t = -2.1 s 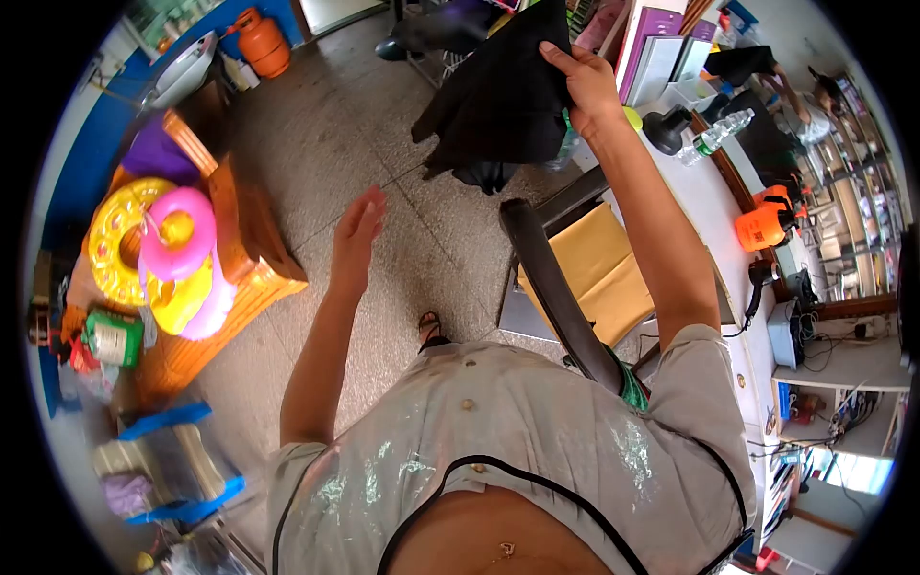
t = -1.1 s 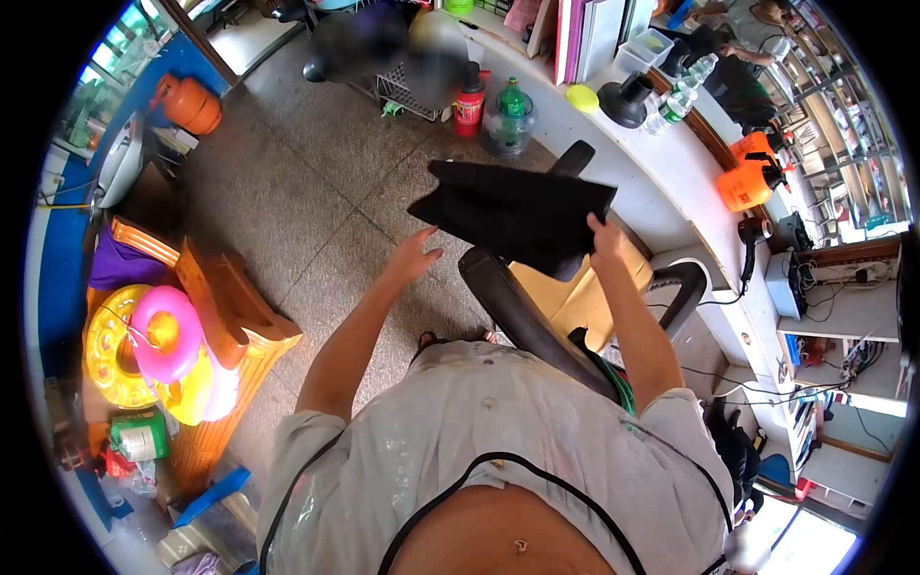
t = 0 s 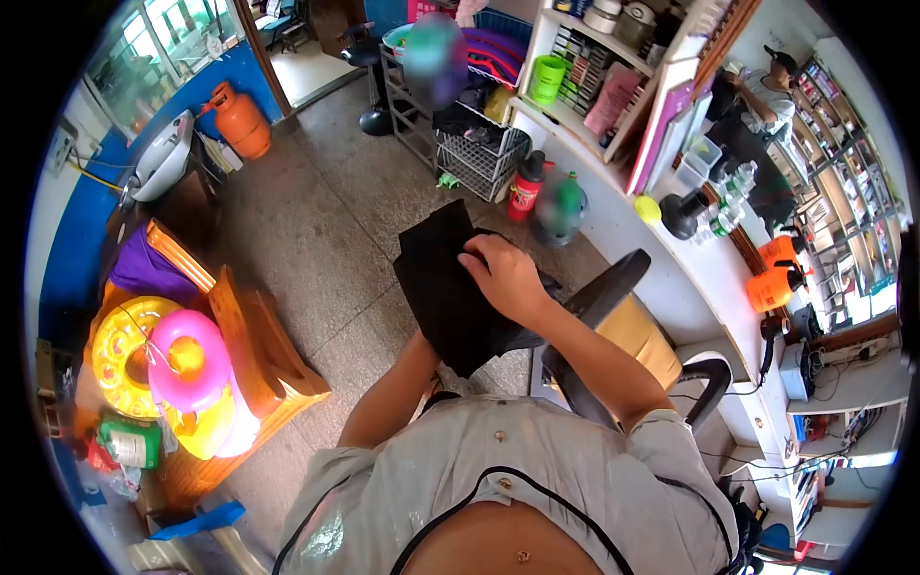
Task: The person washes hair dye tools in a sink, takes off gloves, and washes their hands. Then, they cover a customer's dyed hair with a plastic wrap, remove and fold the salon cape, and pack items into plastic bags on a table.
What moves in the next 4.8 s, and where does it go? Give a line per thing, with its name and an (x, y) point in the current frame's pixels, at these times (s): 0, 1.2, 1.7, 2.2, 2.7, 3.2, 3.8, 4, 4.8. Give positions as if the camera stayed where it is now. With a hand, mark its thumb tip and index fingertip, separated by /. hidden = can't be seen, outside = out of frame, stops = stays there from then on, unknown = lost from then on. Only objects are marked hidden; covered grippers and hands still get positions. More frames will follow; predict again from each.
black salon cape: (460, 292) (387, 115) (422, 76) (466, 90) (467, 93) (460, 80) hidden hidden hidden
left hand: (464, 282)/(475, 260) (336, 107)/(347, 105) (411, 61)/(411, 69) (368, 112)/(371, 120) (346, 142)/(348, 149) (340, 206)/(336, 213) (361, 325)/(360, 333) (377, 374)/(380, 377) (410, 320)/(417, 322)
right hand: (463, 274)/(473, 233) (404, 90)/(390, 104) (420, 75)/(420, 76) (477, 85)/(483, 89) (481, 85)/(491, 92) (457, 101)/(461, 93) (351, 168)/(349, 171) (319, 200)/(317, 204) (245, 395)/(248, 398)

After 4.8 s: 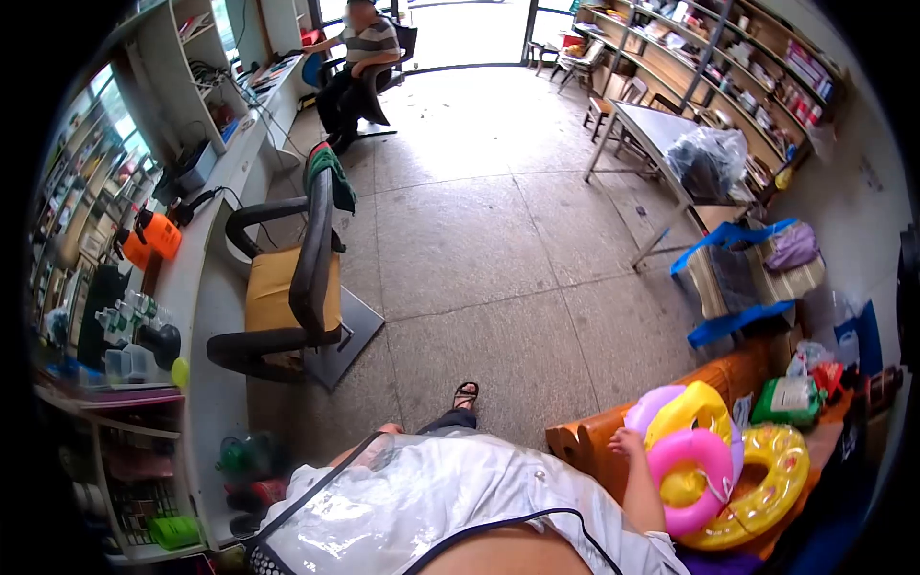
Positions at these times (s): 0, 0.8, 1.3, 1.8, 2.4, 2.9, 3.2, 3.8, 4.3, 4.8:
left hand: (407, 437)/(404, 433) (429, 77)/(407, 57) (483, 51)/(470, 30) (478, 44)/(496, 17) (490, 144)/(491, 137) (555, 158)/(556, 156) (645, 142)/(648, 142) (712, 142)/(715, 141) (711, 123)/(713, 123) (738, 112)/(731, 100)
right hand: (616, 433)/(615, 430) (622, 339)/(621, 339) (649, 278)/(647, 278) (624, 266)/(621, 267) (601, 268)/(600, 269) (630, 282)/(629, 284) (680, 286)/(679, 286) (738, 150)/(738, 148) (732, 137)/(729, 130) (746, 111)/(742, 109)

